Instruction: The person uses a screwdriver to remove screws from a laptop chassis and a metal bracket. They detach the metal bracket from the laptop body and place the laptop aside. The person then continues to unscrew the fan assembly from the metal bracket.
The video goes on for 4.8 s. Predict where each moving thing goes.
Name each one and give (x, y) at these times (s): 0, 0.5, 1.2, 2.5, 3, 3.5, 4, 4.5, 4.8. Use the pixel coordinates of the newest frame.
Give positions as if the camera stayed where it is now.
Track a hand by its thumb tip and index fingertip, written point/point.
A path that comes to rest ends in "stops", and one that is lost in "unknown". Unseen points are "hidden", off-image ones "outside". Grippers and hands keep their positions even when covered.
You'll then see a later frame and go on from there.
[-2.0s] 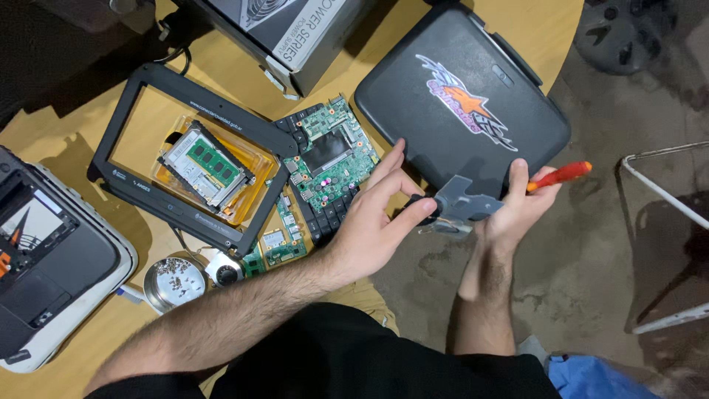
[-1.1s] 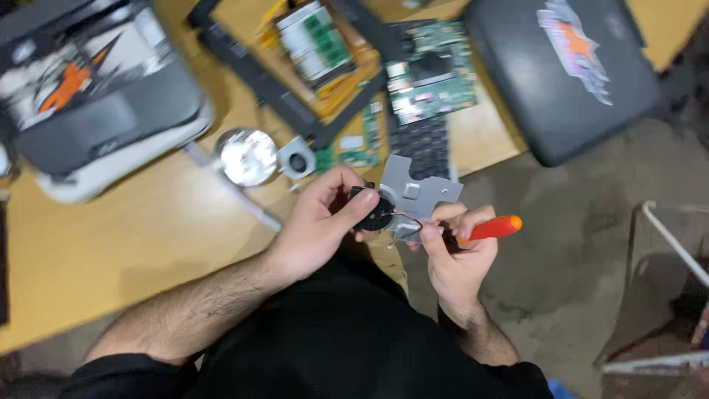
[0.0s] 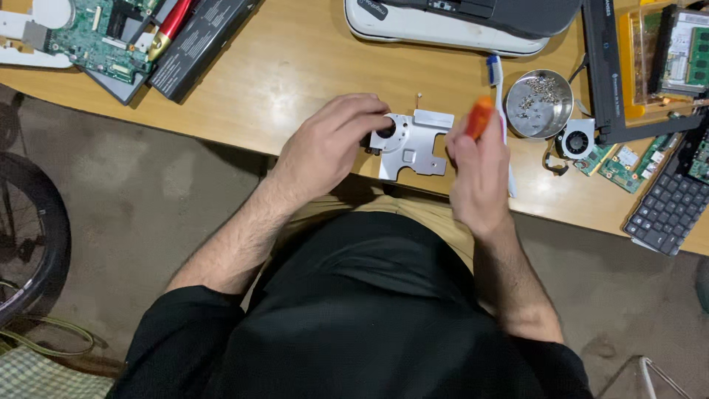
orange-handled screwdriver: (477, 120) (426, 86) (448, 98) (438, 102) (423, 113) (418, 119) (421, 118) (413, 122) (409, 126)
metal bracket with cooling fan: (410, 144) (405, 141) (407, 159) (414, 163) (411, 157) (415, 151) (416, 149) (411, 153) (411, 153)
left hand: (356, 123)/(387, 121) (379, 143)/(382, 103) (392, 161)/(393, 153) (402, 176)/(392, 161) (413, 176)/(399, 162) (415, 170)/(400, 159) stops
right hand: (470, 133)/(459, 139) (430, 99)/(424, 74) (423, 108)/(491, 59) (412, 113)/(465, 75) (414, 121)/(443, 98) (400, 125)/(423, 107) (404, 121)/(429, 111) (402, 124)/(420, 105) (418, 122)/(417, 111)

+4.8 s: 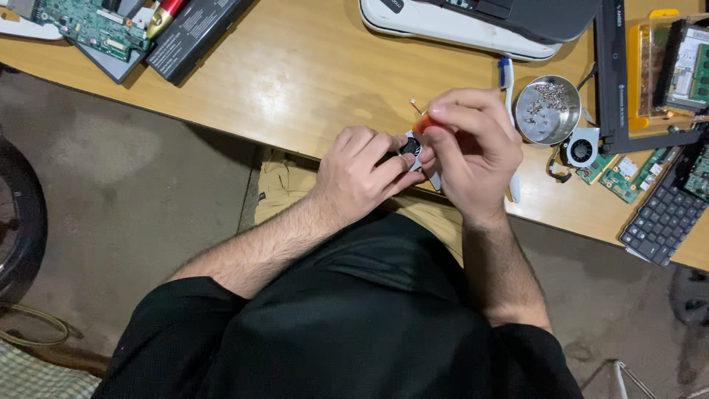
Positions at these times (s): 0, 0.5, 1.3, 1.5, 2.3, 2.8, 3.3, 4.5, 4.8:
orange-handled screwdriver: (424, 124) (430, 121) (435, 124) (438, 119) (440, 118) (455, 119) (464, 115) (469, 121) (481, 120)
metal bracket with cooling fan: (421, 152) (423, 151) (425, 154) (426, 154) (426, 154) (427, 154) (436, 148) stops
left hand: (424, 169)/(408, 159) (423, 168)/(406, 159) (423, 172)/(407, 160) (422, 170)/(406, 160) (423, 170)/(406, 160) (424, 170)/(407, 161) (430, 179)/(420, 160) (380, 80)/(382, 81) (378, 87)/(380, 79)
right hand: (434, 121)/(434, 109) (438, 115)/(428, 107) (455, 114)/(441, 108) (450, 111)/(441, 99) (451, 112)/(447, 93) (439, 115)/(443, 101) (463, 108)/(460, 94) (468, 119)/(468, 100) (479, 117)/(480, 100)

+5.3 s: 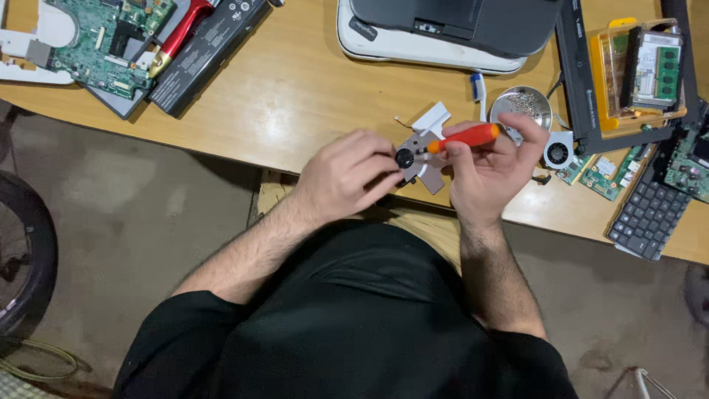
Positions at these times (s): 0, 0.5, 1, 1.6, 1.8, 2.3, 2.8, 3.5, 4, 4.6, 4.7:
orange-handled screwdriver: (460, 140) (450, 142) (446, 148) (444, 149) (444, 149) (440, 151) stops
metal bracket with cooling fan: (419, 154) (418, 154) (407, 140) stops
right hand: (448, 138)/(503, 110) (442, 139)/(480, 121) (431, 146)/(471, 132) (428, 145)/(468, 133) (429, 150)/(465, 136) (426, 152)/(456, 139) (419, 158)/(451, 143) (432, 160)/(451, 143) (461, 154)/(450, 145) (442, 162)/(445, 144) (434, 156)/(445, 144)

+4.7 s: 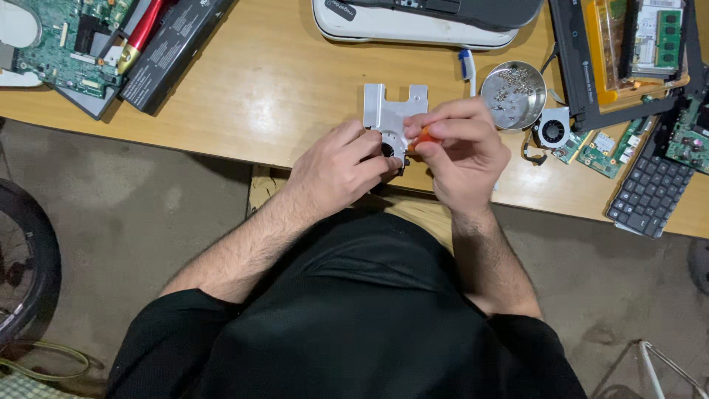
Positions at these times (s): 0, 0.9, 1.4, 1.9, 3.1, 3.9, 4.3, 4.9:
right hand: (421, 141)/(432, 128) (413, 153)/(433, 130) (410, 141)/(429, 125) (424, 147)/(428, 130) (418, 129)/(441, 110) (416, 129)/(443, 110) stops

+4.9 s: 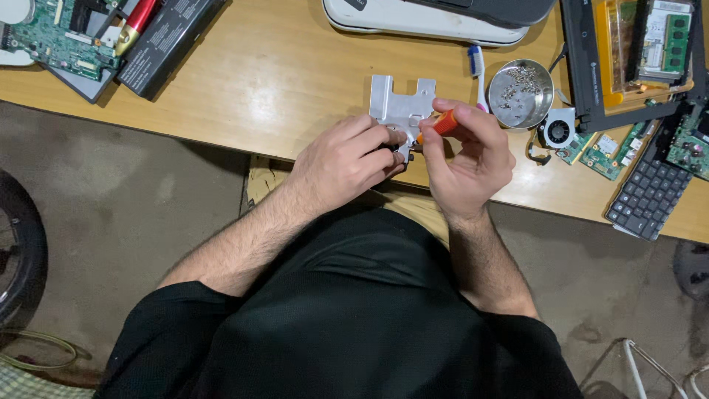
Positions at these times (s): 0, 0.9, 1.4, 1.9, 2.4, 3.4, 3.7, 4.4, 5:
right hand: (425, 123)/(458, 107) (420, 128)/(446, 112) (434, 135)/(452, 114) (433, 131)/(455, 113) (435, 130)/(458, 112) (438, 124)/(477, 115) (424, 129)/(459, 114) (422, 134)/(455, 118) (427, 128)/(455, 110)

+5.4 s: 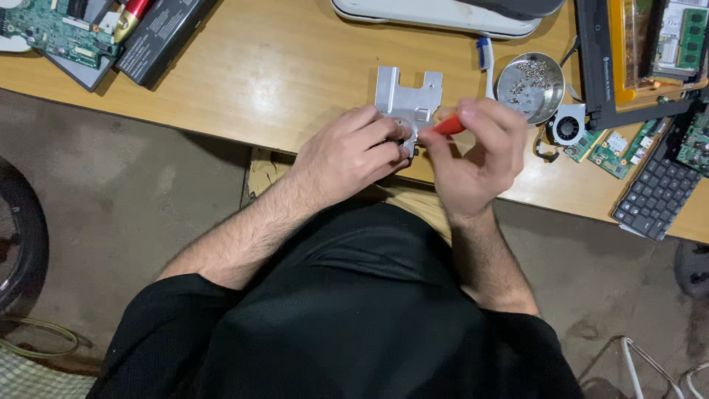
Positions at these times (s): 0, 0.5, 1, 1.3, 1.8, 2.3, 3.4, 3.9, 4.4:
orange-handled screwdriver: (445, 126) (444, 127) (445, 128) (450, 122) (451, 121) (455, 128) (451, 132) (454, 132) (457, 136)
left hand: (406, 151)/(387, 156) (406, 151)/(389, 154) (407, 150)/(387, 155) (406, 149)/(388, 156) (409, 152)/(392, 154) (412, 153)/(401, 148) (400, 126)/(397, 126) (361, 65)/(356, 58) (361, 66)/(364, 48)
right hand: (432, 121)/(470, 107) (431, 124)/(465, 105) (435, 126)/(458, 101) (437, 115)/(477, 88) (440, 116)/(476, 88) (441, 117)/(480, 99) (443, 127)/(485, 113) (449, 124)/(487, 121) (451, 127)/(489, 122)

